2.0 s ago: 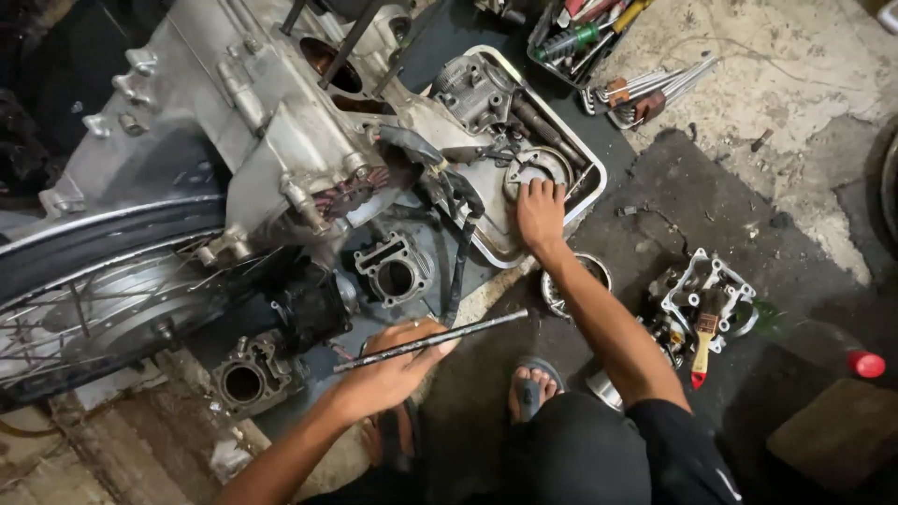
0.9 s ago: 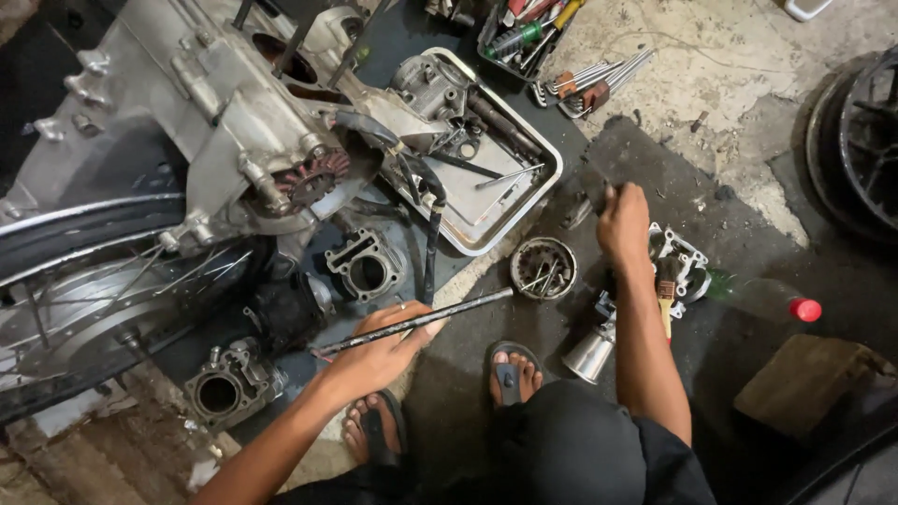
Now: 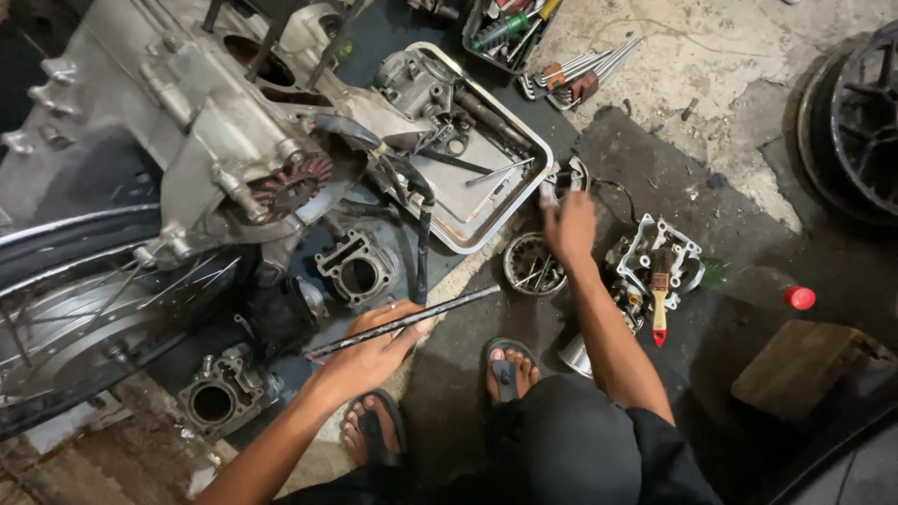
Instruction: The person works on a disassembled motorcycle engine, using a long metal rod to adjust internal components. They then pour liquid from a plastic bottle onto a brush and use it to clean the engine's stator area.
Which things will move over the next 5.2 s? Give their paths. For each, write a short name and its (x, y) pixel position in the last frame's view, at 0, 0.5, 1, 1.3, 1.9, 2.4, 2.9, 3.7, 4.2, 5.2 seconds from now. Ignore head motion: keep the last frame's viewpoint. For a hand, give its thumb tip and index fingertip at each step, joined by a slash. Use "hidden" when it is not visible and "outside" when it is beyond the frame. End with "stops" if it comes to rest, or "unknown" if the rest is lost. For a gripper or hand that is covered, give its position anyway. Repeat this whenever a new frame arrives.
long T-handle socket wrench: (398, 324) (401, 320) (394, 318) (376, 325) (340, 346) (345, 341) (360, 340) (369, 328) (360, 330) (357, 330)
grey cylinder head: (415, 84) (415, 84) (415, 84) (410, 76) (401, 80) (442, 72) (619, 92) (632, 137) stops
pair of dark metal shafts: (492, 121) (492, 121) (492, 121) (492, 121) (492, 121) (492, 121) (492, 121) (492, 121) (456, 102) (500, 92)
left hand: (426, 322)/(431, 323) (425, 318)/(430, 319) (419, 317)/(423, 316) (399, 323)/(398, 322) (358, 339)/(363, 342) (364, 339)/(370, 333) (381, 339)/(389, 332) (392, 327)/(396, 322) (379, 328)/(384, 324) (376, 323)/(382, 325)
right hand: (545, 203)/(564, 198) (571, 193)/(582, 197) (558, 171)/(584, 161) (440, 95)/(460, 91) (393, 74)/(437, 67) (454, 66)/(485, 60) (643, 88)/(654, 96) (643, 138)/(695, 153) (468, 117)/(473, 105) (498, 123)/(513, 95)

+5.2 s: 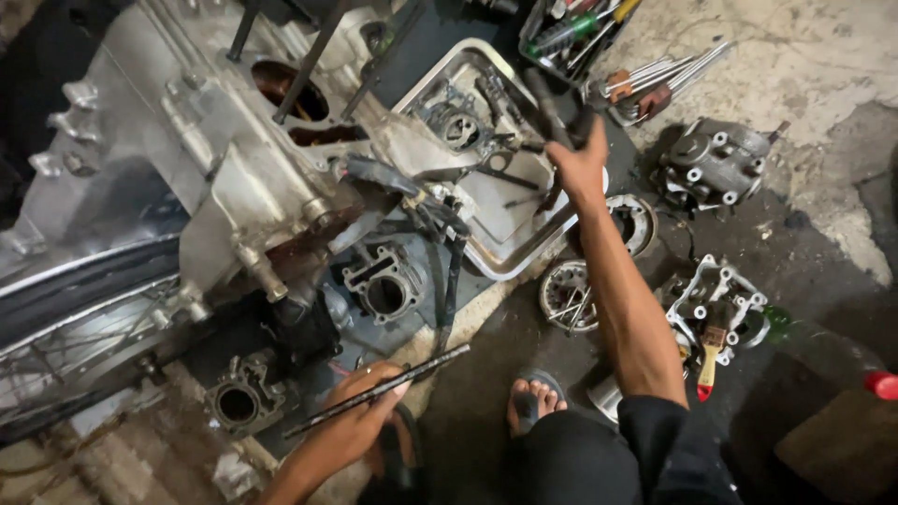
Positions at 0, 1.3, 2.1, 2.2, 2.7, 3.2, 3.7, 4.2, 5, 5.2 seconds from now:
long T-handle socket wrench: (379, 390) (367, 381) (367, 381) (361, 381) (361, 375) (387, 379) (389, 384) (378, 394) (374, 403) (371, 407)
pair of dark metal shafts: (564, 119) (611, 93) (608, 107) stops
bunch of metal gaskets: (457, 126) (457, 126) (457, 126) (440, 121) (438, 120) (529, 171) (565, 193) stops
rectangular metal tray: (500, 160) (500, 160) (500, 160) (500, 160) (500, 160) (500, 160) (502, 167) (516, 170) (525, 174) (525, 174)
left hand: (399, 386)/(405, 385) (386, 381)/(392, 375) (388, 379)/(394, 377) (381, 382)/(390, 371) (383, 375)/(388, 369) (405, 381)/(412, 368) (410, 382)/(414, 380) (395, 397)/(405, 385) (390, 406)/(396, 391) (386, 406)/(397, 396)
right hand: (555, 146)/(577, 114) (599, 110)/(629, 99) (458, 127)/(481, 112) (445, 125)/(475, 105) (447, 136)/(455, 129) (562, 151)/(587, 132) (582, 165)/(587, 160) (585, 161)/(597, 140) (478, 173)/(470, 163) (475, 175)/(475, 166)

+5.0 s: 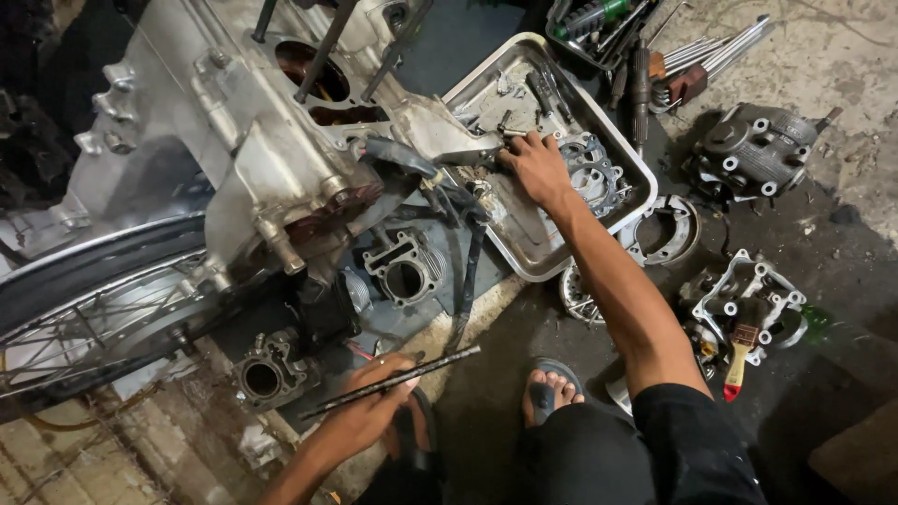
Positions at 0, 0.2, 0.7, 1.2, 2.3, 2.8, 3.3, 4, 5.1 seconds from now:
long T-handle socket wrench: (393, 380) (390, 383) (395, 381) (396, 380) (563, 324) (625, 384) (618, 395) (540, 421) (548, 394)
left hand: (408, 385)/(415, 371) (405, 383)/(416, 376) (413, 383)/(418, 380) (412, 381)/(417, 379) (554, 298)/(567, 315) (613, 358)/(605, 312) (603, 364)/(602, 348) (568, 388)/(574, 374) (566, 367)/(572, 344)
right hand: (508, 164)/(500, 154) (505, 166)/(505, 158) (518, 169)/(525, 158) (548, 154)/(544, 143) (613, 290)/(616, 266) (619, 326)/(624, 305) (623, 340)/(619, 340) (615, 388)/(604, 391) (587, 335)/(588, 340)

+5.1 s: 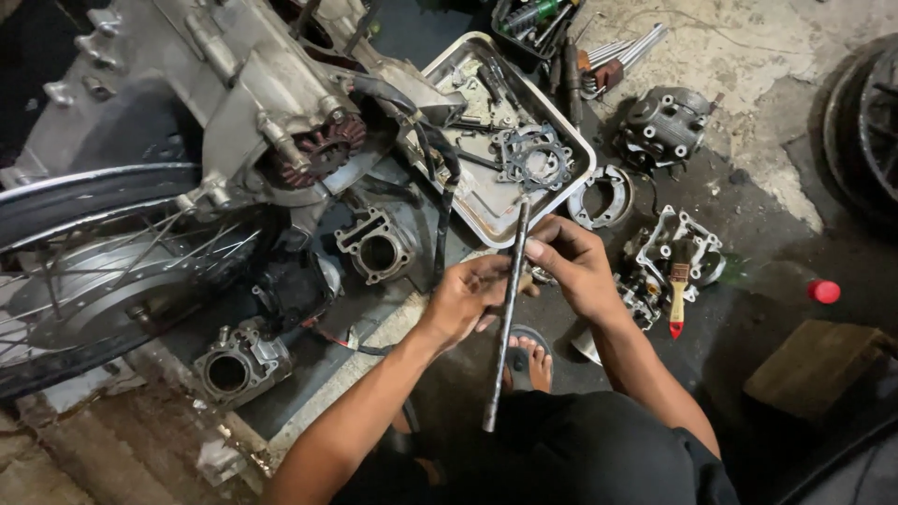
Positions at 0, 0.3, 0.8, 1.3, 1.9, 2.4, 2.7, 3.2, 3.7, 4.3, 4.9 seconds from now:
long T-handle socket wrench: (508, 309) (520, 282) (487, 278) (464, 279) (459, 280) (479, 268) (469, 257) (469, 248) (487, 256) (589, 249) (548, 242)
left hand: (519, 280)/(522, 266) (512, 263)/(514, 262) (475, 259)/(484, 277) (453, 267)/(463, 284) (446, 269)/(453, 286) (467, 256)/(461, 251) (456, 242)/(474, 263) (458, 235)/(476, 254) (458, 226)/(468, 230) (400, 214)/(426, 218) (397, 214)/(415, 204)
right hand: (532, 245)/(534, 253) (522, 243)/(522, 249) (494, 206)/(495, 195) (469, 139)/(461, 134) (451, 143)/(443, 142) (467, 204)/(469, 204) (480, 260)/(479, 250) (528, 222)/(499, 228) (510, 261)/(503, 257) (744, 279)/(735, 257) (681, 264)/(663, 249)

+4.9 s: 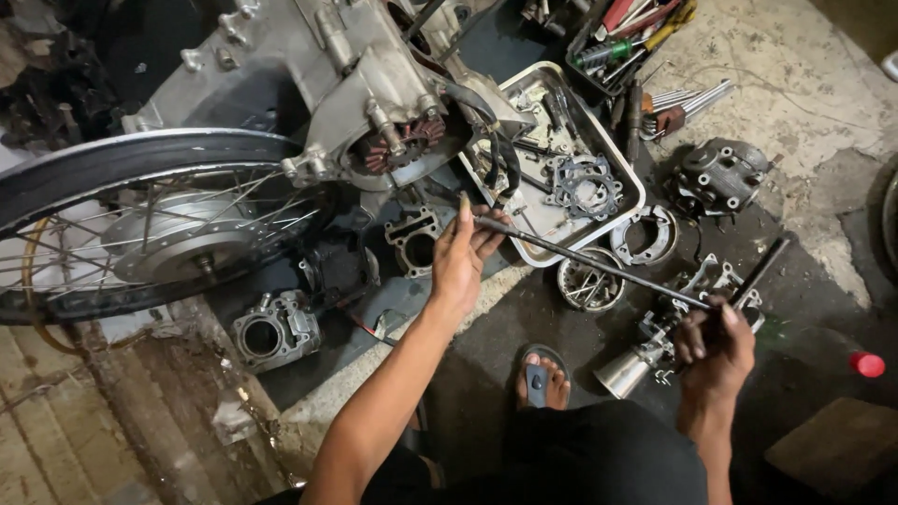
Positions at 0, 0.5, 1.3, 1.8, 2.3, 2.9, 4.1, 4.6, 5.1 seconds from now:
long T-handle socket wrench: (603, 267) (557, 279) (507, 262) (506, 248) (491, 236) (498, 245) (501, 240) (496, 248) (493, 257)
left hand: (467, 214)/(484, 208) (447, 204)/(467, 203) (422, 162)/(422, 164) (419, 164)/(409, 162) (409, 163)/(404, 161) (418, 154)/(415, 156) (408, 159)/(406, 162) (413, 159)/(412, 160) (418, 156)/(417, 156)
right hand: (733, 314)/(716, 296) (639, 334)/(625, 314) (551, 329)/(544, 302) (558, 302)/(549, 277) (551, 290)/(540, 268) (548, 296)/(538, 273) (555, 280)/(545, 258) (549, 309)/(531, 269) (540, 316)/(530, 278)

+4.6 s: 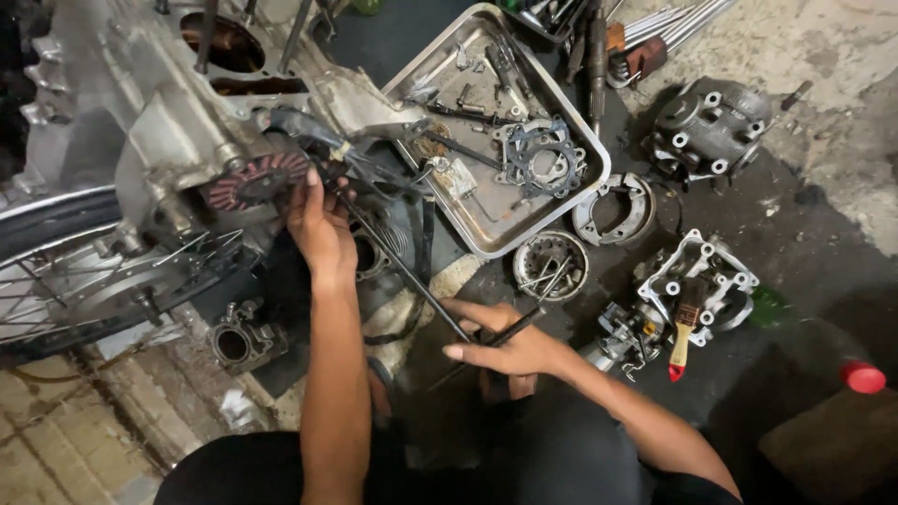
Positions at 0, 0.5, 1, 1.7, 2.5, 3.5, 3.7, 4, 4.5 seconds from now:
long T-handle socket wrench: (410, 275) (407, 287) (411, 288) (412, 287) (437, 271) (411, 254) (408, 259) (402, 256) (397, 257)
left hand: (311, 173)/(314, 172) (315, 170)/(321, 165) (323, 174)/(321, 161) (329, 170)/(322, 167) (338, 171)/(338, 175) (298, 177)/(300, 187) (300, 173)/(301, 172) (305, 172)/(299, 172) (305, 170)/(292, 164)
right hand: (457, 357)/(440, 306) (447, 365)/(434, 321) (445, 361)/(429, 326) (449, 372)/(435, 329) (497, 346)/(479, 306) (482, 307)/(468, 288) (471, 315)/(456, 290) (466, 318)/(454, 292) (461, 321)/(449, 289)

